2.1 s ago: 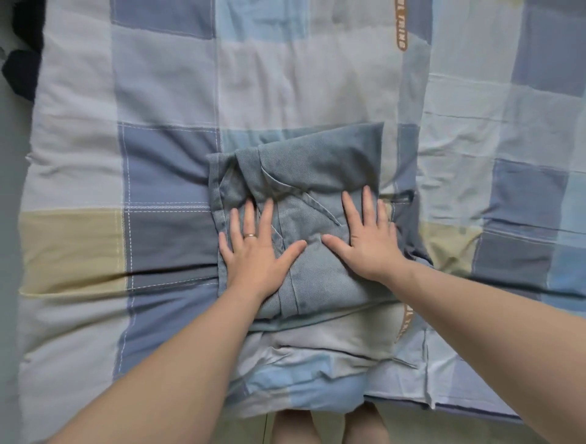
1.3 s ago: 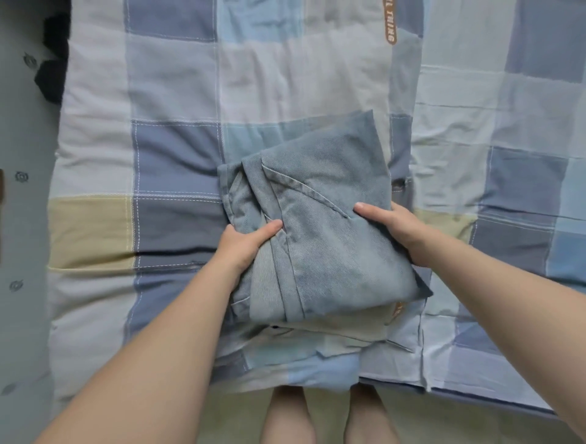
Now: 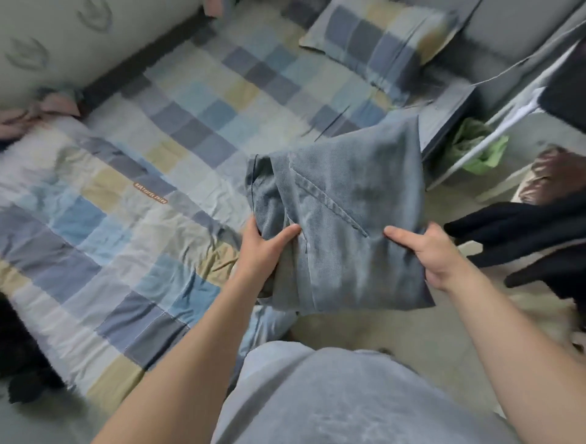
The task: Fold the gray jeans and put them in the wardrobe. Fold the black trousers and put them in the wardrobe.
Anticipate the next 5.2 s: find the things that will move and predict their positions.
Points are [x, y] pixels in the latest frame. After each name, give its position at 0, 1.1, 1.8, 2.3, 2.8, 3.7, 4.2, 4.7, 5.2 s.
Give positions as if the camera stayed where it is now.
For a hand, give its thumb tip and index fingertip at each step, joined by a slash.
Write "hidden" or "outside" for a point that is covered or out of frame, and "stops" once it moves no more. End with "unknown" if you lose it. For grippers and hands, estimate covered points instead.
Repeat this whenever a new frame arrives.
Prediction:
gray jeans: [343, 220] outside outside outside outside outside outside stops
left hand: [300, 226]/[274, 208] outside outside outside outside outside outside outside outside
right hand: [385, 231]/[382, 225] outside outside outside outside outside outside outside outside

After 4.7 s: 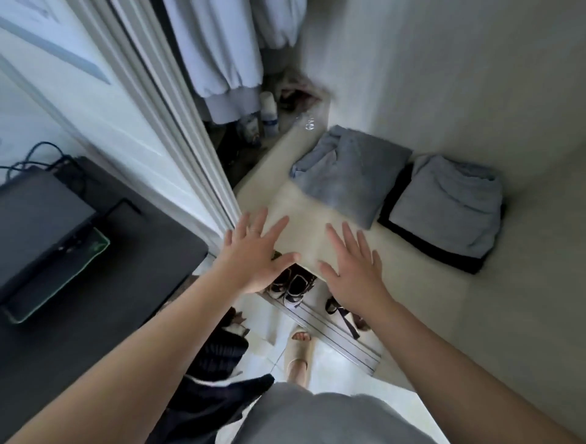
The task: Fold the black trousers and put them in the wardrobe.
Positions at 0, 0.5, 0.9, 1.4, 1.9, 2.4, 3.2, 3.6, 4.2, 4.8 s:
black trousers: [201, 407] [201, 407] [201, 407] outside outside hidden hidden hidden hidden hidden
left hand: [300, 251]/[286, 212] outside/[129, 383] outside outside outside unknown
right hand: [321, 257]/[330, 222] [236, 380]/[230, 320] outside/[117, 429] outside outside unknown

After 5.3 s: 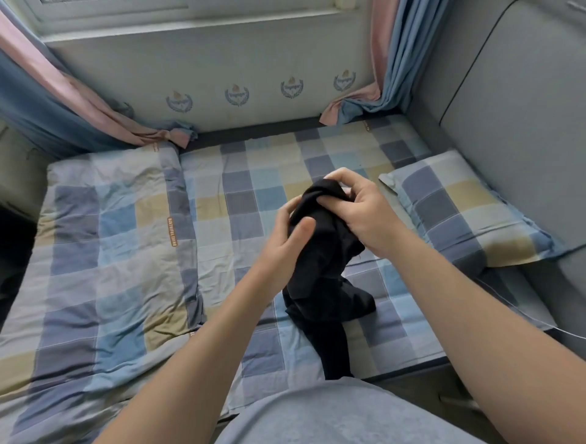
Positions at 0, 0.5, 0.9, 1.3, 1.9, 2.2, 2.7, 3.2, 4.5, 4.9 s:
black trousers: [322, 265] [317, 254] [324, 252] [337, 257] [314, 264] [331, 269] [314, 271] [300, 265] [292, 273] [326, 287]
left hand: [319, 216]/[314, 206] [302, 194]/[303, 186] [283, 179]/[303, 195] [333, 244]/[336, 247] [293, 182]/[298, 184] [339, 248]/[334, 232] [300, 185]/[314, 185] [287, 192]/[286, 196] [252, 206]/[256, 216] [311, 255]/[306, 229]
right hand: [317, 195]/[318, 192] [313, 212]/[298, 215] [318, 204]/[311, 210] [340, 176]/[333, 187] [326, 249]/[319, 248] [335, 158]/[327, 165] [328, 236]/[330, 215] [320, 214]/[308, 213] [316, 266]/[303, 249] [316, 214]/[315, 216]

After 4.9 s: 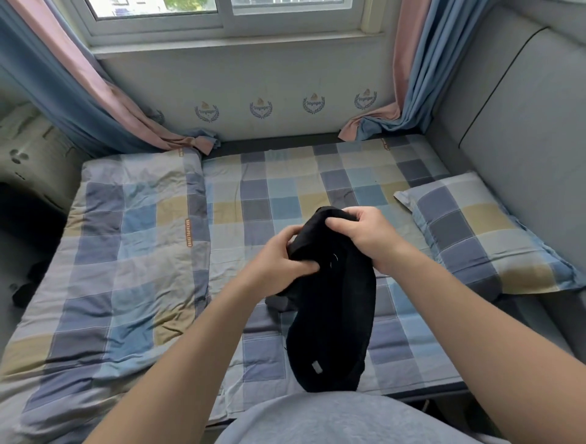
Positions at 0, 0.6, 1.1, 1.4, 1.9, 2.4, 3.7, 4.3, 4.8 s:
black trousers: [331, 293] [324, 283] [321, 271] [314, 271] [306, 297] [304, 302] [288, 187] outside outside
left hand: [319, 261]/[316, 236] [277, 229]/[279, 239] [272, 253]/[286, 238] [224, 231]/[238, 222] [202, 275]/[209, 268] [183, 296]/[190, 297] [156, 101]/[152, 106] outside outside
right hand: [326, 222]/[326, 224] [391, 258]/[378, 258] [356, 223]/[363, 228] [359, 235]/[363, 234] [401, 268]/[392, 270] [425, 269]/[421, 257] [396, 94]/[409, 100] outside outside

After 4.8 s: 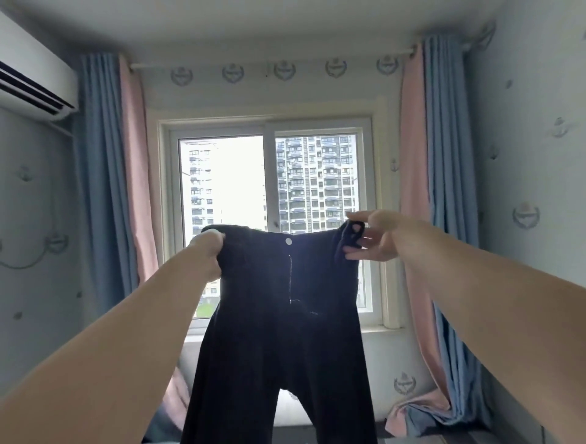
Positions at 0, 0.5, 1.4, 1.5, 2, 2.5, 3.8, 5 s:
black trousers: [286, 334] [307, 310] [275, 318] [263, 319] [207, 332] hidden outside outside
left hand: [222, 248]/[238, 243] [271, 228]/[276, 225] [232, 220]/[240, 210] [217, 225]/[224, 212] [122, 178]/[121, 159] outside outside outside
right hand: [340, 224]/[343, 230] [288, 190]/[288, 191] [299, 252]/[290, 269] [295, 244]/[294, 251] [257, 189]/[266, 186] [135, 236]/[183, 199] outside outside

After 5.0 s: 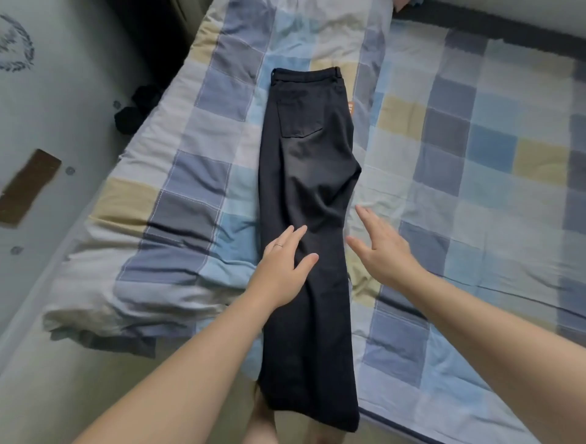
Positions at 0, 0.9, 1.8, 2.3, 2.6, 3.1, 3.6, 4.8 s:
black trousers: [309, 238] [309, 238] [315, 332] [305, 335] [289, 337] outside outside [274, 268]
left hand: [313, 253]/[304, 224] [281, 381]/[272, 365] [287, 417]/[279, 412] outside outside outside outside [237, 192]/[242, 194]
right hand: [348, 233]/[357, 202] [339, 380]/[351, 350] [340, 431]/[349, 426] outside outside outside outside [359, 209]/[350, 214]

